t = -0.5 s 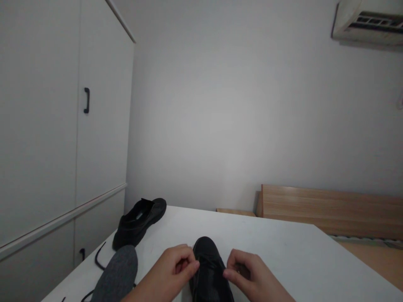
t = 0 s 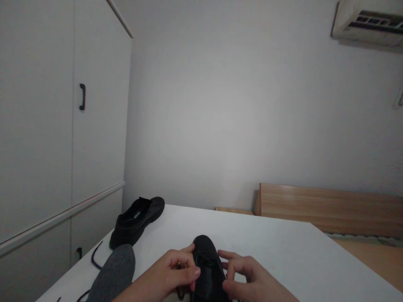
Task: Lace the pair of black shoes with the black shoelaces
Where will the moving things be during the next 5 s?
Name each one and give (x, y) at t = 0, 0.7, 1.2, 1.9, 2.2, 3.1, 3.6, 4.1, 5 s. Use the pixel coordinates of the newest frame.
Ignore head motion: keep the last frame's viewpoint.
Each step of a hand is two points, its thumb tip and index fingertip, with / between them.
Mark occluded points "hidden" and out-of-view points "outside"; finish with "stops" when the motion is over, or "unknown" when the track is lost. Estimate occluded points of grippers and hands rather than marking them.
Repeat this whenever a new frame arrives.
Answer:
black shoelace: (210, 266) (209, 262) (210, 271) (214, 257) (214, 259) (207, 263) (208, 266) (208, 266) (209, 273)
left hand: (204, 271)/(194, 290) (201, 258)/(196, 278) (210, 291)/outside (205, 267)/(209, 270) (203, 267)/(209, 269) (169, 219)/(173, 220) (195, 267)/(194, 272) (199, 270)/(197, 277) (191, 285)/(204, 281)
right hand: (223, 285)/(228, 293) (223, 262)/(228, 282) (218, 283)/(208, 275) (226, 258)/(224, 243) (217, 257)/(215, 249) (250, 232)/(243, 227) (230, 272)/(228, 274) (226, 272)/(224, 276) (226, 293)/(206, 282)

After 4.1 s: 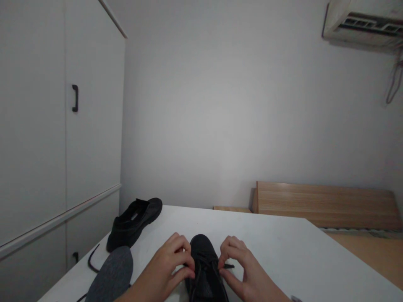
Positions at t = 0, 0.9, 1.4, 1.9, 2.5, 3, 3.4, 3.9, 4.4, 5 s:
black shoelace: (205, 264) (206, 271) (210, 261) (209, 268) (207, 271) (207, 274) (211, 272) (208, 272) (205, 272) (208, 268)
left hand: (196, 268)/(194, 276) (188, 283)/(202, 279) (196, 254)/(201, 264) (206, 266)/(202, 272) (202, 269)/(205, 270) (206, 263)/(203, 272) (200, 276)/(207, 287) (199, 276)/(205, 284) (189, 265)/(185, 267) (209, 278)/(201, 268)
right hand: (222, 269)/(221, 273) (223, 289)/(204, 279) (218, 260)/(217, 268) unknown

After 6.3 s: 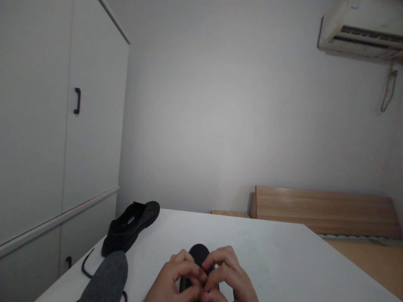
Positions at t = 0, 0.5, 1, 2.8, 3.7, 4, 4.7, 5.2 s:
black shoe: (199, 258) (199, 258) (199, 258) (199, 258) (199, 258) (200, 280) (247, 275) (280, 256)
black shoelace: (203, 281) (205, 279) (202, 279) (201, 284) (200, 282) (279, 235) stops
black shoe: (130, 227) (130, 227) (130, 227) (130, 227) (130, 227) (130, 227) (130, 227) (129, 217)
left hand: (205, 289)/(206, 287) (200, 277)/(198, 287) (198, 277)/(201, 282) unknown
right hand: (205, 296)/(206, 293) (207, 276)/(208, 282) (206, 278)/(208, 281) (207, 282)/(205, 288) (215, 288)/(214, 283) outside/(219, 286) (258, 254)/(261, 257) (290, 234)/(291, 239)

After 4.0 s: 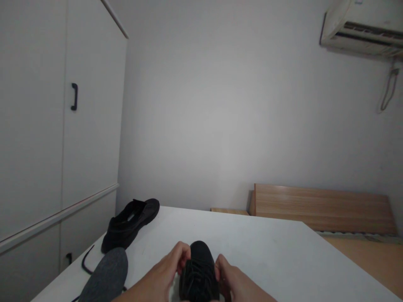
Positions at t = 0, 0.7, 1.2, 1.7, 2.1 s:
black shoe: (200, 276) (247, 271) (279, 253) (283, 255) (283, 255)
black shoe: (129, 224) (129, 224) (128, 214) (133, 219) (143, 215)
left hand: outside/(188, 265) (185, 266)/(187, 250) (152, 229)/(154, 217) (124, 226)/(130, 223) (142, 217)/(145, 217)
right hand: outside/(219, 282) (258, 251)/(261, 253) (290, 231)/(290, 236) (230, 245)/(233, 258) (218, 256)/(221, 271)

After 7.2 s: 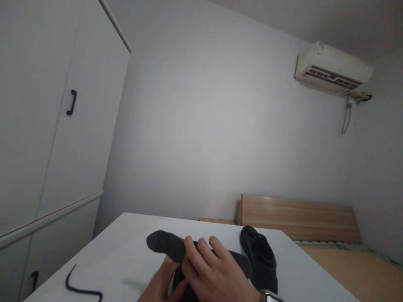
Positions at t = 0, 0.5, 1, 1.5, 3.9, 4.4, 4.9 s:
black shoe: (181, 281) (187, 274) (179, 263) (171, 265) hidden (187, 282) (188, 272)
gray insole: (194, 253) (218, 250) (190, 282) hidden hidden hidden hidden
black shoelace: (91, 292) (91, 292) (91, 292) (91, 292) (91, 292) outside (149, 270)
left hand: (188, 280)/(189, 259) (177, 272)/(185, 252) (173, 277)/(187, 253) (172, 277)/(187, 254) (120, 281)/(140, 270) outside (146, 268)/(145, 271)
right hand: (183, 269)/(183, 257) (229, 270)/(226, 264) (210, 289)/(210, 291) (186, 284)/(182, 281) unknown

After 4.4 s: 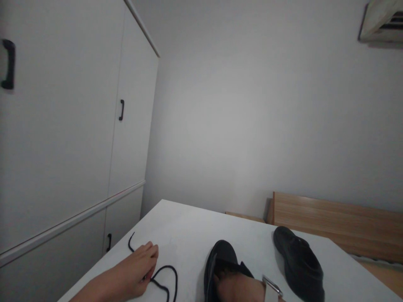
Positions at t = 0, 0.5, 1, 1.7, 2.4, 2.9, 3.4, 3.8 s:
black shoe: (221, 268) (226, 261) stops
black shoelace: (155, 279) (190, 251) (227, 213) (236, 225) (226, 239) (233, 253) (230, 250) (228, 254)
left hand: (148, 278)/(155, 276) (185, 248)/(184, 251) (206, 216)/(203, 215) (152, 208)/(152, 203) (206, 234)/(204, 245) (215, 252)/(209, 266) (200, 243)/(202, 251) (196, 274)/(199, 280)
right hand: (221, 287)/(213, 282) (208, 258)/(200, 245) (246, 216)/(243, 218) (349, 244)/(354, 253) (242, 249)/(235, 259) (237, 254)/(235, 270) (247, 253)/(246, 261) (243, 287)/(246, 293)

